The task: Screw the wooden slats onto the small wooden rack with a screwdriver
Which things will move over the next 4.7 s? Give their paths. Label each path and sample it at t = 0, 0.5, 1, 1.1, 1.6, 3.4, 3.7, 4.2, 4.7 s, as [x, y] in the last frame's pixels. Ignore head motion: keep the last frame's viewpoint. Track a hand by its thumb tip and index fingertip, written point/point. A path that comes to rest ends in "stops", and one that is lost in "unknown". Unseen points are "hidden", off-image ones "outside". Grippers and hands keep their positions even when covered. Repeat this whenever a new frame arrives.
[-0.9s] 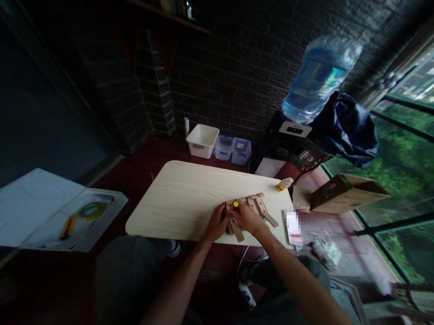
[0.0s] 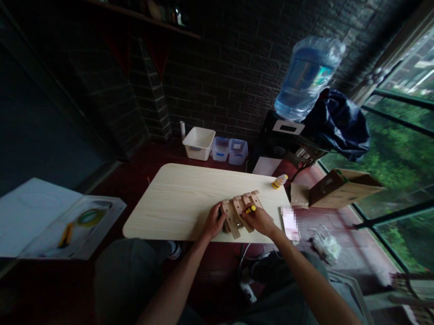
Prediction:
yellow and black screwdriver: [250, 209] [246, 208] [267, 202] [265, 203] [261, 206] [252, 210] [248, 210] [250, 200] [244, 199]
right hand: [245, 215]/[244, 213] [243, 213]/[245, 213] [261, 205]/[260, 204] [259, 207]/[258, 206] [257, 210]/[255, 208] [246, 215]/[245, 212] [244, 213]/[245, 213] [245, 204]/[244, 204] [241, 203]/[242, 202]

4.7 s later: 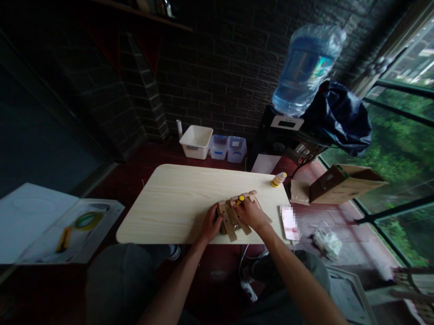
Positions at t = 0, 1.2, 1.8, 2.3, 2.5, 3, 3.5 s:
yellow and black screwdriver: [239, 200] [240, 203] [240, 200] [245, 205] [233, 208] [226, 210] [226, 205]
right hand: [236, 205]/[238, 204] [239, 208]/[237, 204] [237, 205]/[240, 202] [239, 209]/[238, 206] [229, 213]/[226, 209] [225, 215]/[221, 213] [222, 213]/[224, 209]

